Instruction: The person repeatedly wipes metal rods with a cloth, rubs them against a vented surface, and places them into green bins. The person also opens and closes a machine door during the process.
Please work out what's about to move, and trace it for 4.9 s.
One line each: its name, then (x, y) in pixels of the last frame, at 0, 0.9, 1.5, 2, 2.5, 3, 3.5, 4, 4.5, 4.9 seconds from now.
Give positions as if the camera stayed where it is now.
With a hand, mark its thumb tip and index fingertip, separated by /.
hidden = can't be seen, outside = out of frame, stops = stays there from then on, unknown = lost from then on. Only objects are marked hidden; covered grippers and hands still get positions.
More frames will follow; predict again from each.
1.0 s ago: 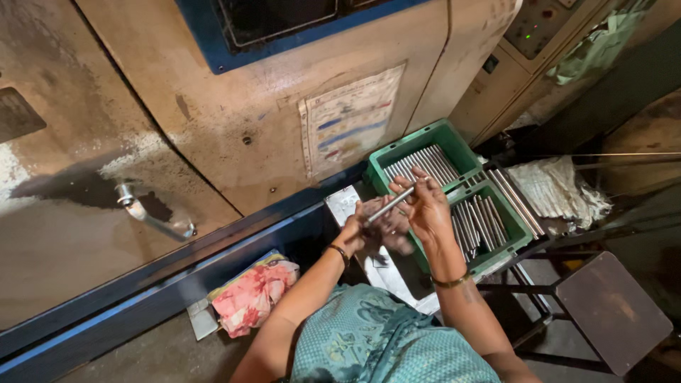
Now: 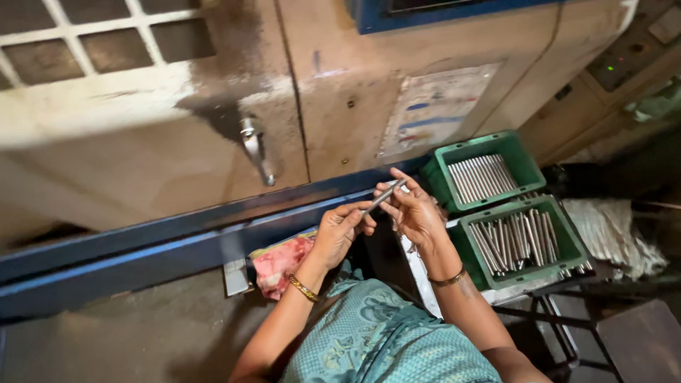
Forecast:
metal rod: (383, 197) (290, 263) (242, 264) (258, 188) (272, 174) (285, 134) (289, 43) (282, 48) (283, 47) (292, 41)
left hand: (358, 213)/(370, 206) (270, 280)/(275, 259) (248, 265)/(252, 257) (219, 217)/(224, 214) (236, 203)/(240, 202) (198, 150)/(203, 135) (239, 26)/outside (246, 26)/outside stops
right hand: (396, 189)/(393, 170) (300, 260)/(295, 242) (261, 257)/(238, 249) (281, 183)/(254, 177) (270, 165)/(253, 174) (270, 139)/(261, 133) (263, 47)/(272, 18) (263, 49)/(263, 23) (267, 48)/(263, 23) (278, 38)/(280, 12)

